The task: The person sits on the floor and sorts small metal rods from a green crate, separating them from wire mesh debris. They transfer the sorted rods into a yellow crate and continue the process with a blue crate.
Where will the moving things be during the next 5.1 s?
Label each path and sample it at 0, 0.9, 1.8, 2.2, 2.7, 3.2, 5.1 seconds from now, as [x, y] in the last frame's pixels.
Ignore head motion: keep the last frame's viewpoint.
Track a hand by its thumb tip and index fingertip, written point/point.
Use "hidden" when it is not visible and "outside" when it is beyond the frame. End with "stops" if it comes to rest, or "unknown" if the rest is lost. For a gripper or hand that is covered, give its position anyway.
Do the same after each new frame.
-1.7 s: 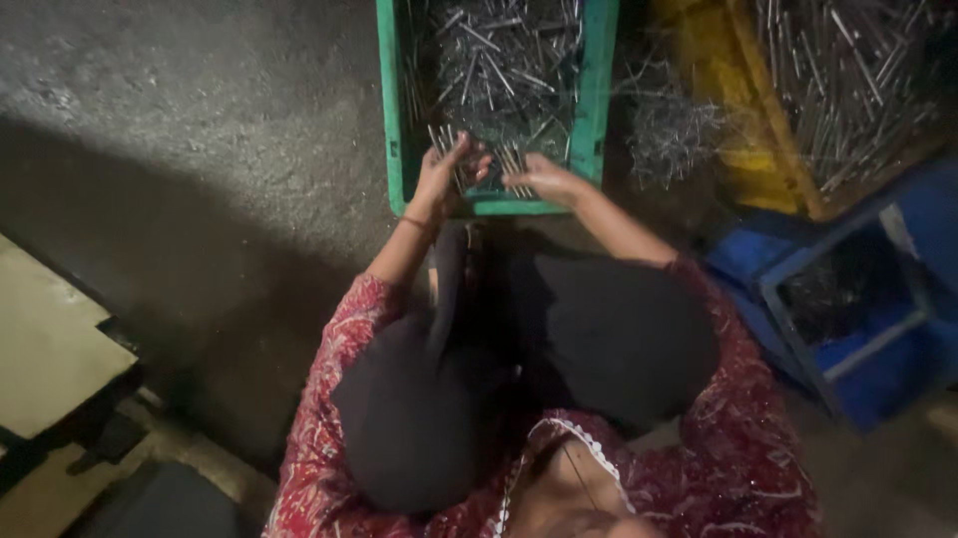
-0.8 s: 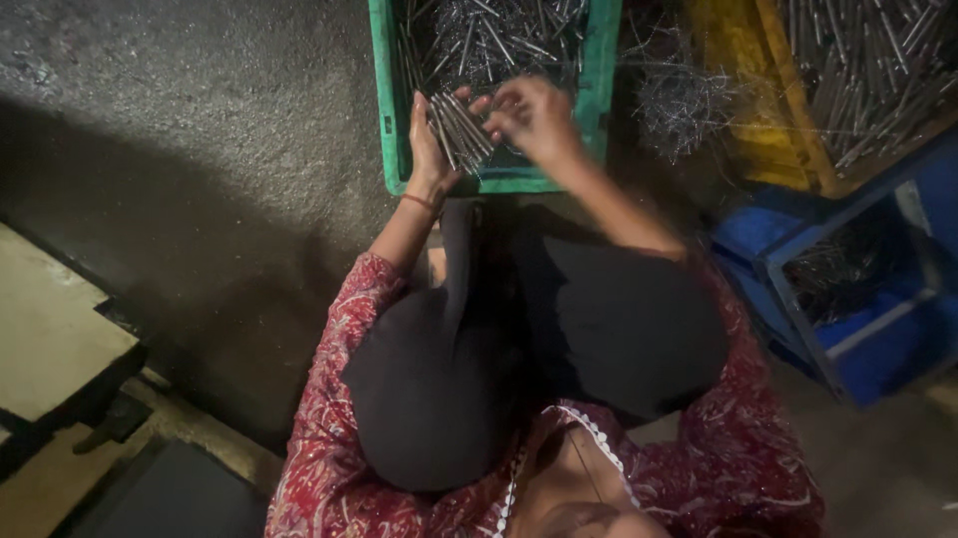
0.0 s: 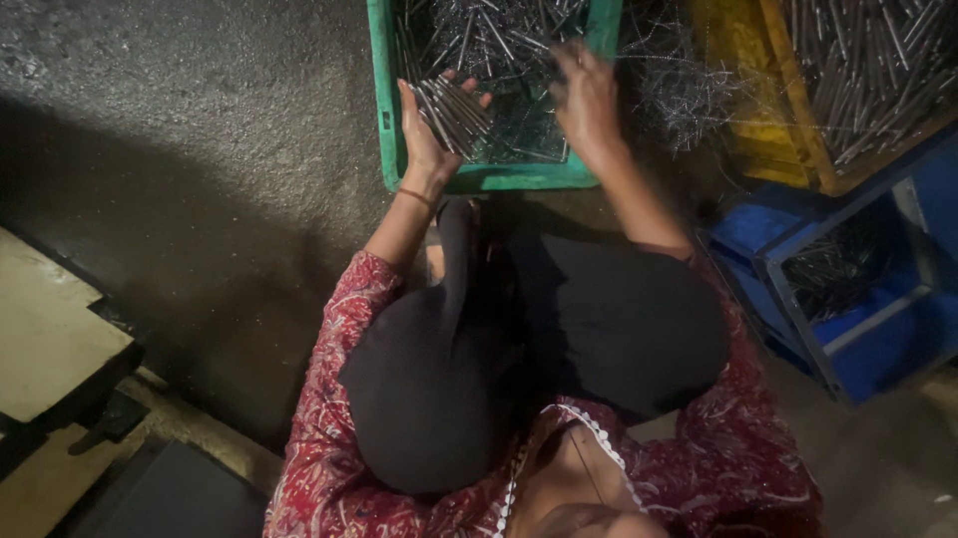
bundle of metal rods: [452, 115] [694, 184] hidden hidden hidden hidden hidden
small bunch of metal rods: hidden hidden hidden hidden [451, 120] [449, 132] [424, 153]
left hand: [392, 79]/[457, 68] [471, 79]/[486, 76] [470, 80]/[466, 73] [456, 87]/[467, 86] [410, 49]/[439, 58] [406, 61]/[441, 88] [401, 90]/[415, 126]
right hand: [546, 91]/[542, 54] [756, 175]/[739, 163] [495, 22]/[480, 3] outside/[569, 6] [520, 58]/[514, 45] outside [432, 33]/[436, 3]

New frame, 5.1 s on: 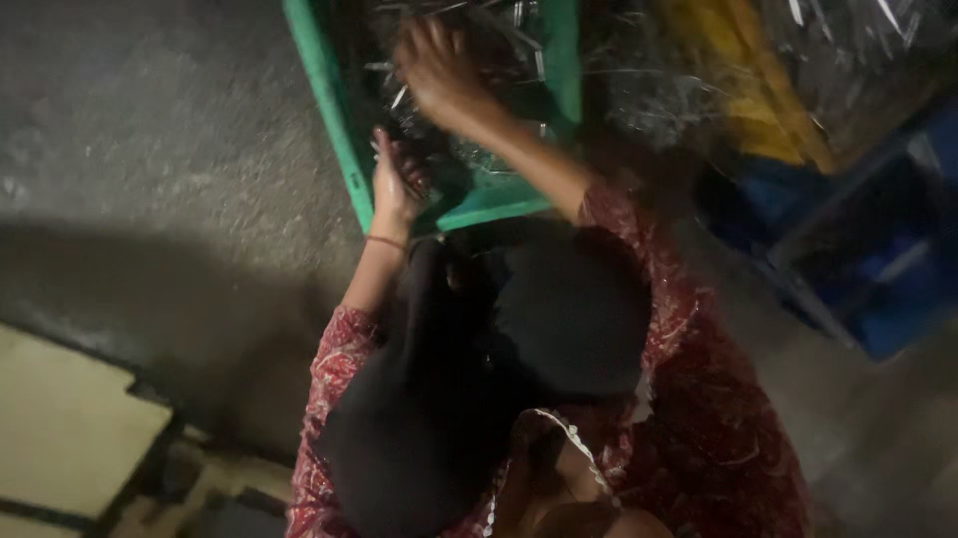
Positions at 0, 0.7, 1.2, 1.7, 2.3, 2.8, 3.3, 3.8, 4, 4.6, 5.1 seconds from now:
left hand: [372, 116]/[393, 149] [387, 50]/[392, 35] [391, 67]/[378, 69] [822, 117]/[796, 118] [814, 159]/[777, 158] [807, 154]/[795, 160] [828, 118]/[805, 117] [823, 64]/[804, 83] [852, 30]/[952, 134] [821, 65]/[775, 74] [813, 105]/[783, 110]
right hand: [390, 55]/[388, 23] [626, 124]/[672, 79] [595, 216]/[642, 179] [609, 221]/[670, 189] [637, 230]/[692, 202] [702, 250]/[729, 240] [777, 254]/[795, 239] [795, 260]/[874, 290] [827, 362]/[867, 297] [671, 223]/[698, 220] [670, 218]/[706, 205]

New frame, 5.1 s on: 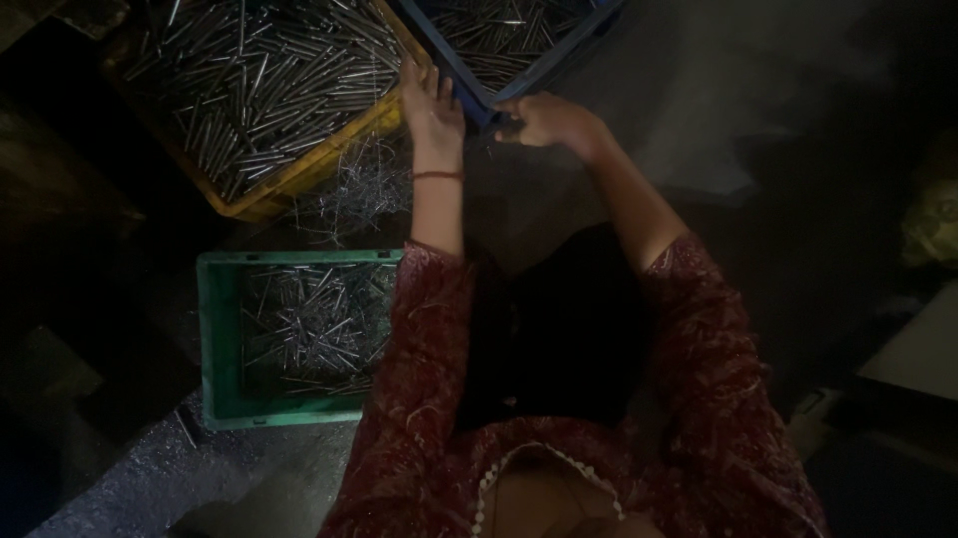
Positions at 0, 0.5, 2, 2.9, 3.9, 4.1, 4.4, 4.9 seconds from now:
left hand: [399, 49]/[415, 51] [342, 73]/[365, 58] [382, 66]/[408, 38] [325, 305]/[284, 298] [279, 320]/[245, 313] [277, 316]/[244, 321] [264, 312]/[237, 322] [295, 306]/[265, 311]
right hand: [493, 141]/[493, 101] [485, 166]/[473, 124] [489, 174]/[482, 152] [476, 205]/[460, 176] [429, 246]/[415, 233] [436, 248]/[425, 242] [429, 255]/[436, 250] [443, 244]/[430, 236]

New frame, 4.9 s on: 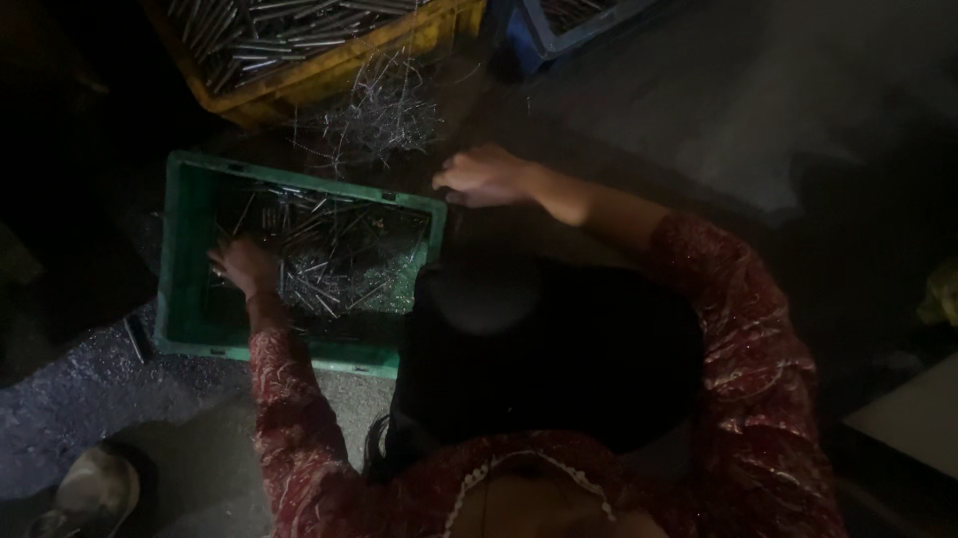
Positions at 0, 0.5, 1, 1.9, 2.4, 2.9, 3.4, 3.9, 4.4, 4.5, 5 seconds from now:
small bunch of metal rods: hidden hidden hidden [419, 166] [431, 160] [440, 171] stops
left hand: [277, 231]/[244, 230] [294, 212]/[289, 211] [298, 198]/[293, 191] [366, 173]/[356, 171] [323, 226]/[316, 216] [352, 225]/[332, 209] [323, 220]/[316, 210] [351, 212]/[338, 191] [299, 190]/[306, 184] [285, 190]/[297, 187] [320, 214]/[324, 203]
right hand: [451, 198]/[439, 187] [428, 180]/[420, 155] [430, 144]/[439, 149] [411, 138]/[410, 168] [412, 170]/[435, 186] [422, 186]/[438, 194] stops

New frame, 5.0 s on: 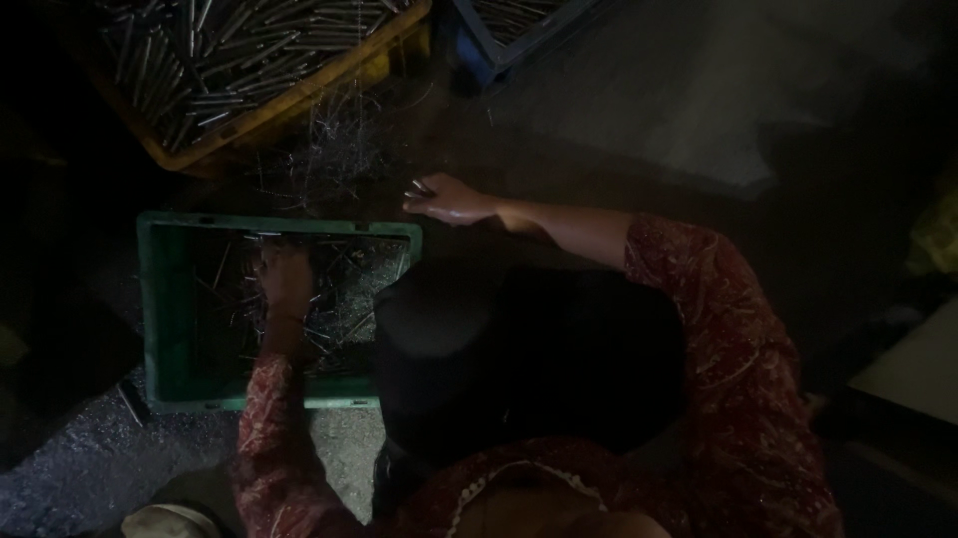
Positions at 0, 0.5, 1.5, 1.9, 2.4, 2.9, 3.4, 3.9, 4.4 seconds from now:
small bunch of metal rods: [419, 190] [425, 195] [430, 176] [422, 191] [417, 192] [423, 192] [409, 166] [431, 151] [431, 168]
left hand: [304, 251]/[306, 239] [299, 255]/[300, 246] [304, 249]/[300, 250] [280, 248]/[261, 240] [278, 243]/[250, 231] [253, 241]/[235, 227] [404, 164]/[388, 150] [271, 257]/[248, 248] [278, 250]/[250, 240]
right hand: [397, 208]/[411, 210] [402, 211]/[420, 212] [415, 179]/[423, 201] [409, 200]/[423, 218] [407, 201]/[420, 219] [408, 198]/[417, 218] [406, 141]/[402, 172] [419, 134]/[408, 142] [415, 157]/[407, 162]

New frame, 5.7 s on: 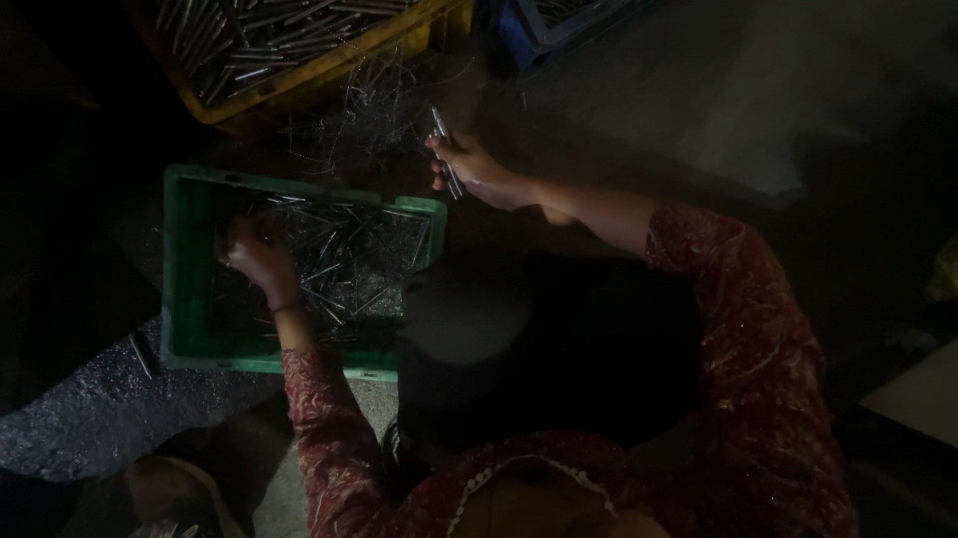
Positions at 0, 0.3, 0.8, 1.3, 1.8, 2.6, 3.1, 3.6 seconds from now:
small bunch of metal rods: [448, 152] [447, 156] [439, 157] [454, 166] [462, 170] [456, 165] [457, 165] [465, 159]
left hand: [268, 211]/[263, 210] [286, 182]/[273, 195] [386, 148]/[385, 155] [275, 212]/[219, 218] [239, 241]/[201, 236] [243, 229]/[228, 227] [237, 246]/[214, 221] [269, 222]/[260, 211]
right hand: [436, 144]/[425, 145] [433, 141]/[426, 149] [431, 169]/[426, 131] [436, 153]/[437, 175] [441, 154]/[442, 176] [440, 157]/[445, 173] [438, 157]/[445, 171] [440, 152]/[449, 165]

